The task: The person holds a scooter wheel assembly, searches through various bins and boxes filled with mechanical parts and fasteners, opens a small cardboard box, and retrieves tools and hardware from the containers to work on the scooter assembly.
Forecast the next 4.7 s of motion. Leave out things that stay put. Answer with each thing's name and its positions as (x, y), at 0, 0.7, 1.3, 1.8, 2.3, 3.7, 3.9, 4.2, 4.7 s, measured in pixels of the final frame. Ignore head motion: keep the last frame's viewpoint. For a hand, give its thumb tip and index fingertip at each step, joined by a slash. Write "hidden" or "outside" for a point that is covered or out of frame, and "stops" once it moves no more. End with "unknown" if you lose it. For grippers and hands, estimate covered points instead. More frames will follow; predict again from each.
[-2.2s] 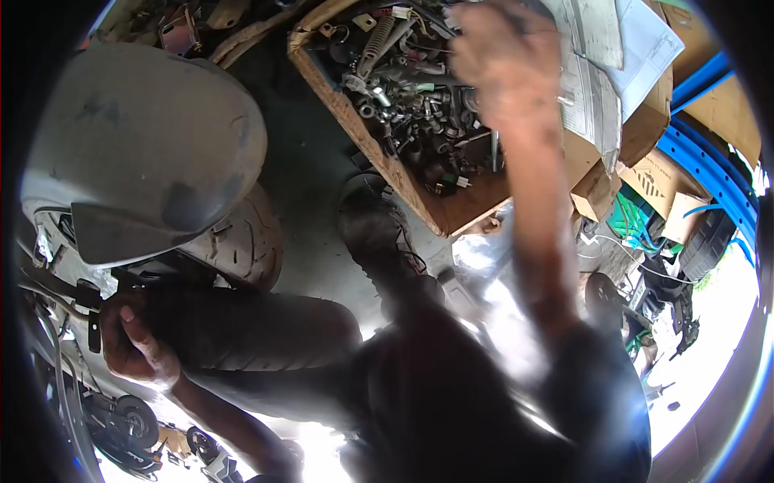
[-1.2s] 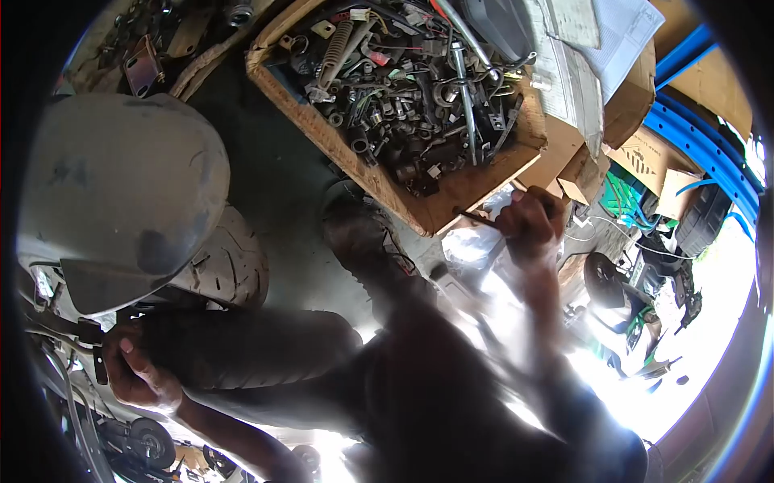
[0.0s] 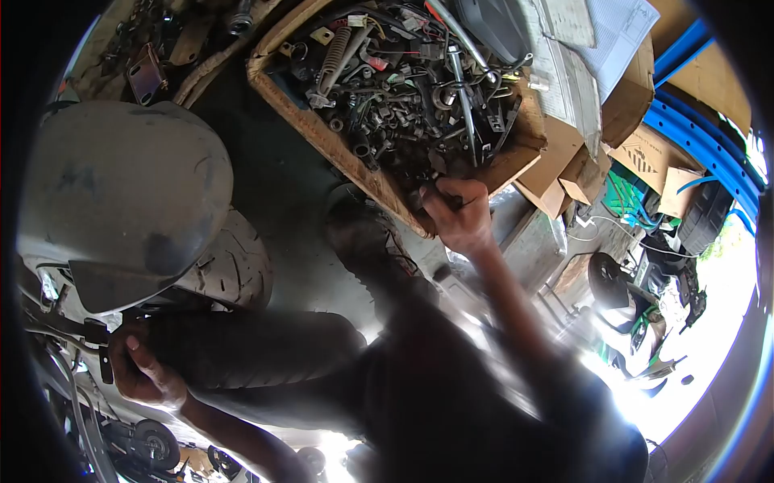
thin dark metal rod tool: (443, 197) (463, 176) (464, 186) (515, 147) (467, 200) (490, 145) (461, 190) (514, 179) (493, 190)
right hand: (433, 183)/(439, 197) (447, 167)/(449, 175) (446, 173)/(443, 177) (531, 115)/(527, 140) (482, 166)/(481, 179) (499, 124)/(488, 138) (468, 176)/(466, 185) (519, 154)/(517, 159) (479, 176)/(481, 194)

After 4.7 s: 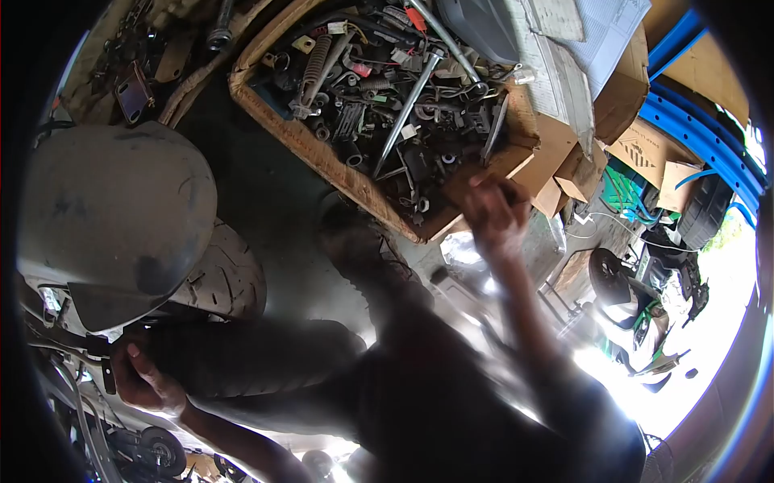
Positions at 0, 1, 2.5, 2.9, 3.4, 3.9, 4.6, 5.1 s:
thin dark metal rod tool: (484, 193) (463, 159) (477, 171) (448, 130) (488, 130) (448, 178) (451, 170) (417, 131)
right hand: (469, 179)/(472, 198) (441, 155)/(449, 151) (465, 164)/(466, 171) (421, 130)/(425, 135) (461, 106)/(483, 142) (431, 165)/(438, 185) (438, 154)/(447, 173) (396, 125)/(403, 137)

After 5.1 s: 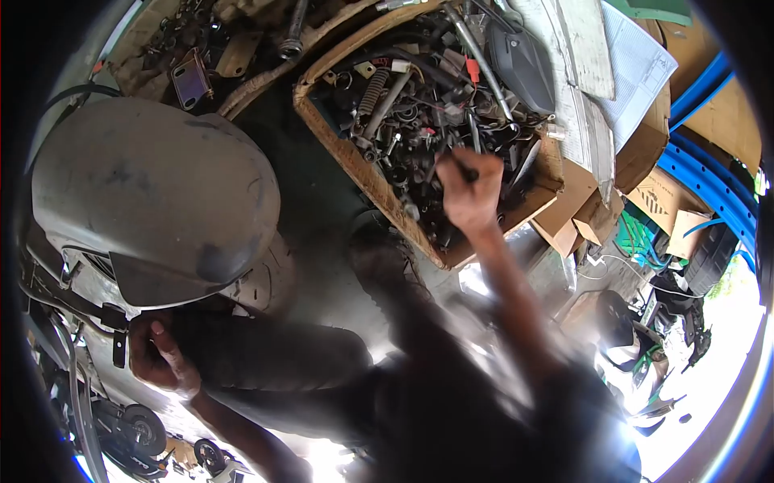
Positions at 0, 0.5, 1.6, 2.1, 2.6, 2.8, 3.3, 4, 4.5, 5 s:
thin dark metal rod tool: (460, 167) (452, 125) (424, 239) (443, 91) (465, 191) (439, 131) (425, 211) hidden hidden hidden
left hand: (151, 324)/(155, 318) (150, 326)/(157, 318) (150, 325)/(157, 316) (148, 325)/(155, 318) (148, 326)/(149, 317) (146, 324)/(147, 317) (160, 318)/(150, 317) (168, 317)/(156, 324) (164, 318)/(151, 320) (152, 320)/(147, 319)
right hand: (441, 159)/(446, 170) (460, 122)/(473, 145) (417, 226)/(425, 231) (406, 82)/(410, 89) (437, 172)/(448, 186) (415, 130)/(437, 145) (407, 201)/(416, 191) (359, 274)/(363, 269) stops

